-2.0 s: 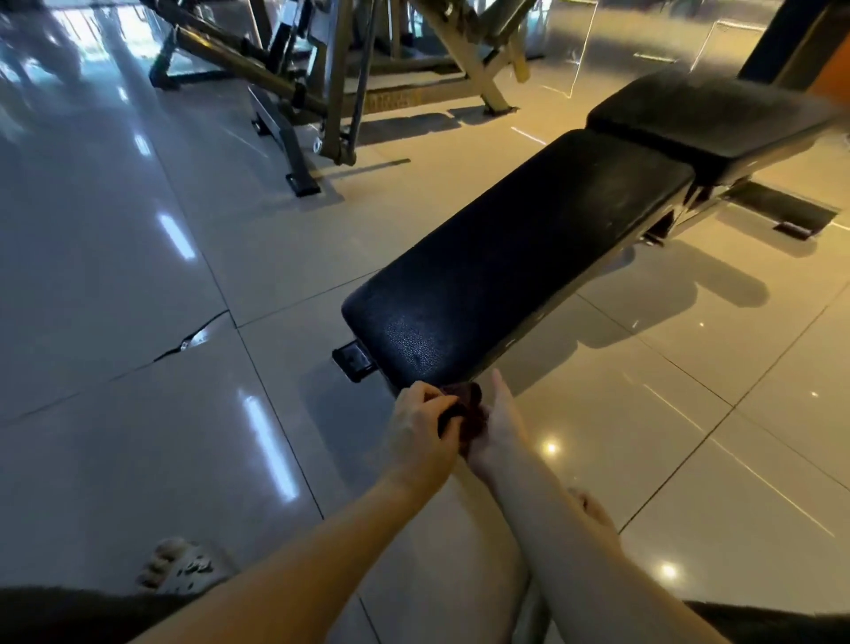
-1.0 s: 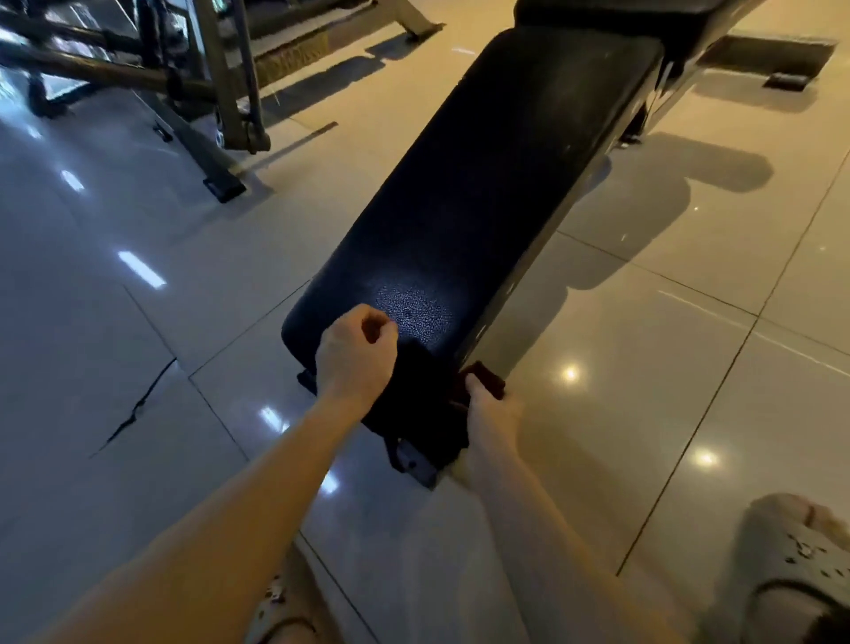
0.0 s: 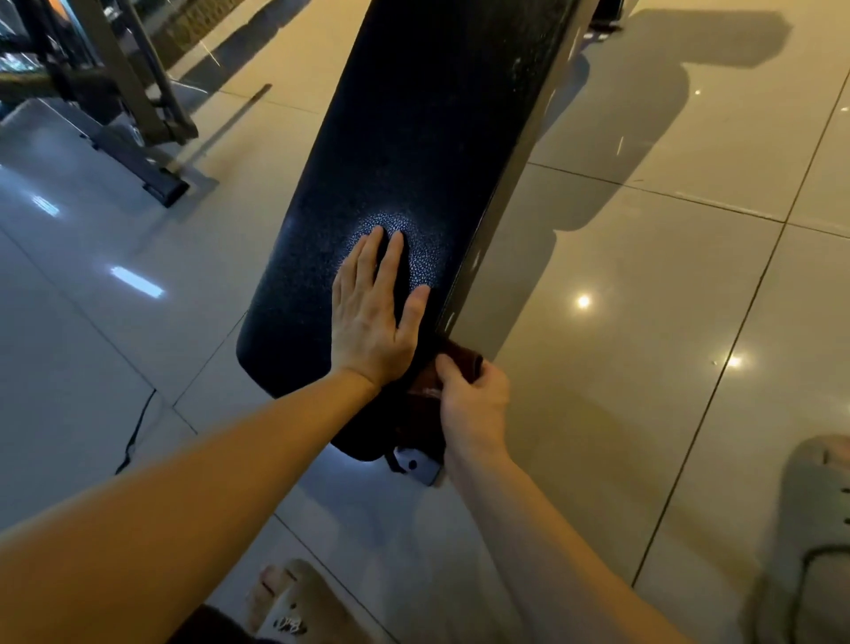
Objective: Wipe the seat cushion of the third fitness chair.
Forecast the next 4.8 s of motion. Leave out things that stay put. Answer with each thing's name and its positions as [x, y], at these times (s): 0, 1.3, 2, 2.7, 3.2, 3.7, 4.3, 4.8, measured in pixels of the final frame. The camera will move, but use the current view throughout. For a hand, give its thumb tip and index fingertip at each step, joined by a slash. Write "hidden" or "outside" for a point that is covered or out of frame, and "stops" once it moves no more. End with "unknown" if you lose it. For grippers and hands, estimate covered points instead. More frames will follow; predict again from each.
dark reddish-brown cleaning cloth: [436, 382] [444, 375] [453, 340] [455, 333] [459, 323] [476, 313] [455, 339] [438, 385]
right hand: [444, 360]/[437, 357] [447, 350]/[440, 349] [461, 318]/[457, 321] [467, 314]/[462, 316] [470, 303]/[465, 309] [469, 297]/[470, 300] [443, 333]/[442, 339] [423, 378]/[426, 392]

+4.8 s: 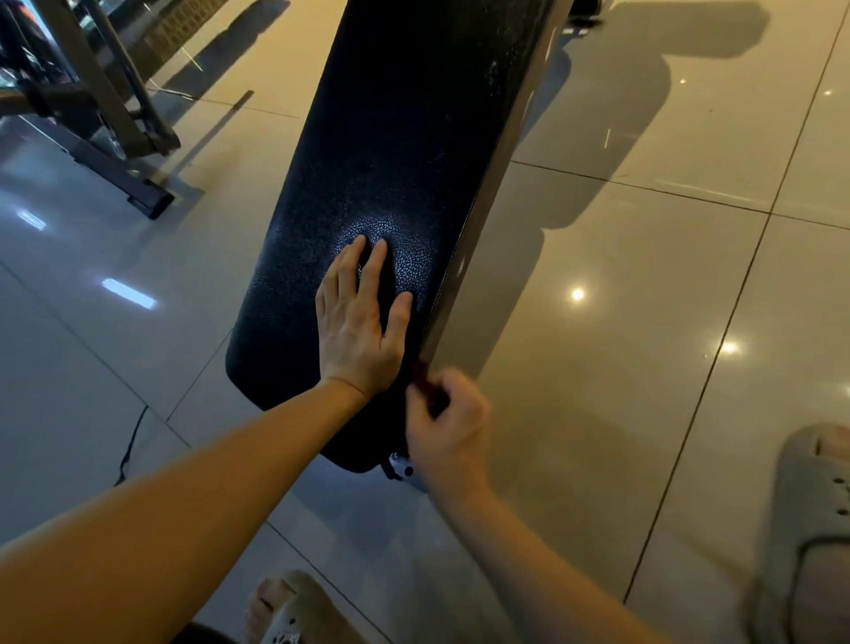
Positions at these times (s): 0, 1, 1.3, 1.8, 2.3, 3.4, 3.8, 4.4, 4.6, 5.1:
dark reddish-brown cleaning cloth: [428, 393] [453, 334] [476, 258] [465, 289] [474, 282] [496, 203] [494, 219] [516, 172] [522, 152] [553, 80]
left hand: [401, 292]/[379, 244] [403, 293]/[379, 245] [405, 285]/[381, 237] [438, 192]/[419, 151] [438, 192]/[419, 150] [442, 193]/[420, 152] [439, 193]/[419, 151] [445, 179]/[423, 147] [451, 119]/[424, 83] [458, 108]/[434, 77]
right hand: [413, 387]/[416, 401] [435, 333]/[434, 342] [469, 250]/[476, 260] [455, 287]/[456, 287] [463, 282]/[462, 280] [496, 195]/[496, 200] [504, 172]/[503, 182] [511, 163]/[510, 172] [515, 141]/[515, 149] [557, 59]/[556, 77]

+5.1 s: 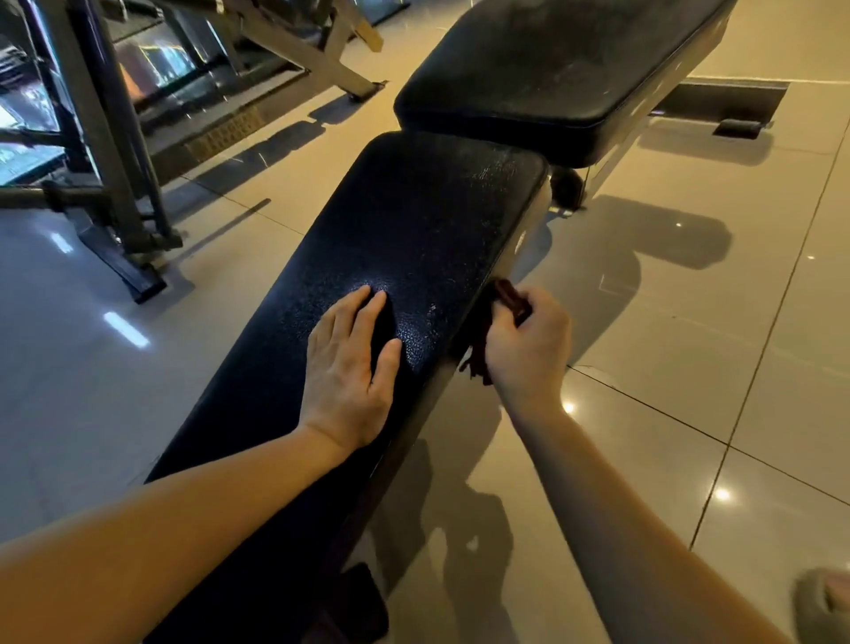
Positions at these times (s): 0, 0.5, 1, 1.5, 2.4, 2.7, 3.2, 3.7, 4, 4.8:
dark reddish-brown cleaning cloth: [494, 319] [496, 307] [456, 378] [468, 369] [460, 291] [448, 292] [410, 315] [462, 274] [476, 417] [488, 314]
left hand: [393, 337]/[381, 295] [395, 337]/[383, 294] [394, 338]/[381, 296] [393, 340]/[379, 298] [392, 338]/[378, 294] [392, 339]/[379, 296] [374, 335]/[378, 296] stops
right hand: [499, 301]/[497, 316] [491, 303]/[489, 308] [456, 361]/[454, 369] [467, 340]/[462, 348] [479, 254]/[471, 253] [442, 279]/[455, 245] [406, 302]/[409, 294] [447, 252]/[450, 241] [452, 377]/[452, 384] [499, 298]/[497, 305]

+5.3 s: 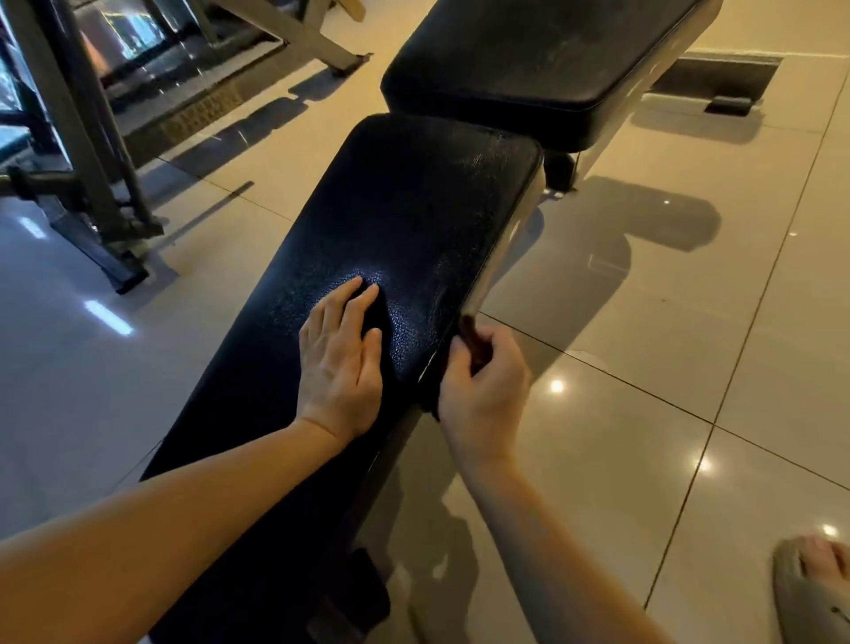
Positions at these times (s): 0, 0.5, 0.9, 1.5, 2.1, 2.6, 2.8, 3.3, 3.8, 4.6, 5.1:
dark reddish-brown cleaning cloth: [458, 353] [436, 402] [412, 451] [424, 450] [450, 376] [437, 397] [404, 472] [439, 381] [502, 275] [540, 207] [518, 253]
left hand: [374, 329]/[374, 289] [375, 329]/[374, 287] [373, 328]/[373, 287] [375, 329]/[374, 287] [375, 327]/[374, 287] [376, 327]/[375, 288] [375, 328]/[374, 289] [379, 328]/[375, 287] [449, 226]/[435, 191] stops
right hand: [459, 337]/[459, 339] [430, 389]/[434, 388] [398, 436]/[402, 435] [420, 416]/[421, 412] [462, 347]/[453, 336] [439, 379]/[444, 379] [391, 452]/[398, 456] [448, 347]/[446, 342] [511, 247]/[513, 250] [545, 185]/[545, 191] [510, 242]/[516, 246]

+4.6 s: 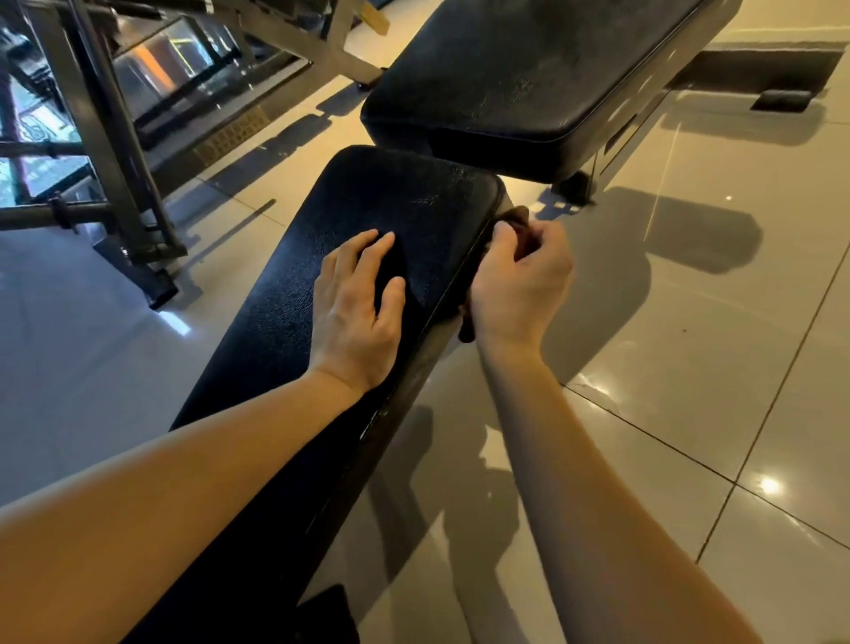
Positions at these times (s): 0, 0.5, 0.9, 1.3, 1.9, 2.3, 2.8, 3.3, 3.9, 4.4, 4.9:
dark reddish-brown cleaning cloth: [498, 252] [475, 302] [450, 334] [467, 314] [450, 339] [485, 294] [493, 302] [355, 501] [437, 472] [611, 272] [681, 123]
left hand: [395, 276]/[388, 237] [397, 276]/[391, 240] [396, 277]/[389, 239] [395, 277]/[388, 238] [397, 276]/[389, 238] [396, 276]/[388, 238] [397, 277]/[390, 236] [333, 317]/[332, 277] [367, 323]/[370, 309] [614, 237]/[601, 229] [664, 106]/[633, 113]
right hand: [504, 228]/[501, 237] [467, 290]/[472, 296] [444, 312]/[447, 318] [457, 301]/[453, 308] [457, 301]/[447, 304] [511, 241]/[502, 243] [519, 248]/[516, 255] [353, 444]/[362, 459] [440, 412]/[442, 418] [639, 222]/[618, 223] [705, 76]/[685, 93]

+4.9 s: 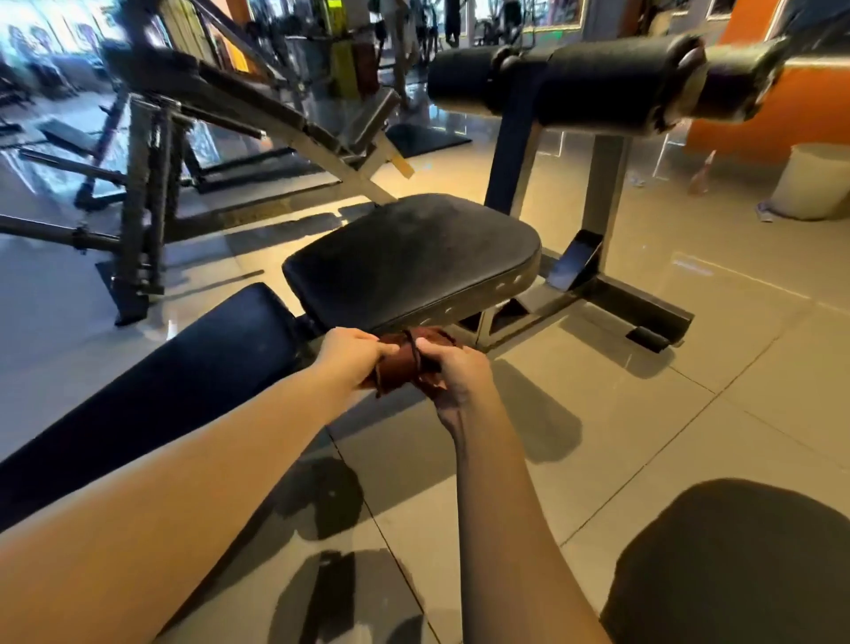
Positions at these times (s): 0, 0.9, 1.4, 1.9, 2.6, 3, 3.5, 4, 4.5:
dark reddish-brown cleaning cloth: [409, 360] [451, 326] [409, 346] [383, 344] [412, 340] [410, 335] [435, 328] [420, 329] [472, 306]
left hand: [399, 347]/[389, 342] [409, 289]/[411, 273] [408, 287]/[412, 276] [406, 288]/[412, 277] [404, 288]/[411, 277] [403, 289]/[410, 277] [402, 289]/[411, 277] [404, 288]/[410, 275] [432, 280]/[437, 268]
right hand: [411, 342]/[426, 341] [461, 310]/[469, 306] [428, 327]/[431, 324] [390, 339]/[392, 329] [417, 328]/[415, 329] [429, 322]/[430, 320] [445, 317]/[443, 319] [425, 317]/[422, 320] [482, 297]/[477, 301]

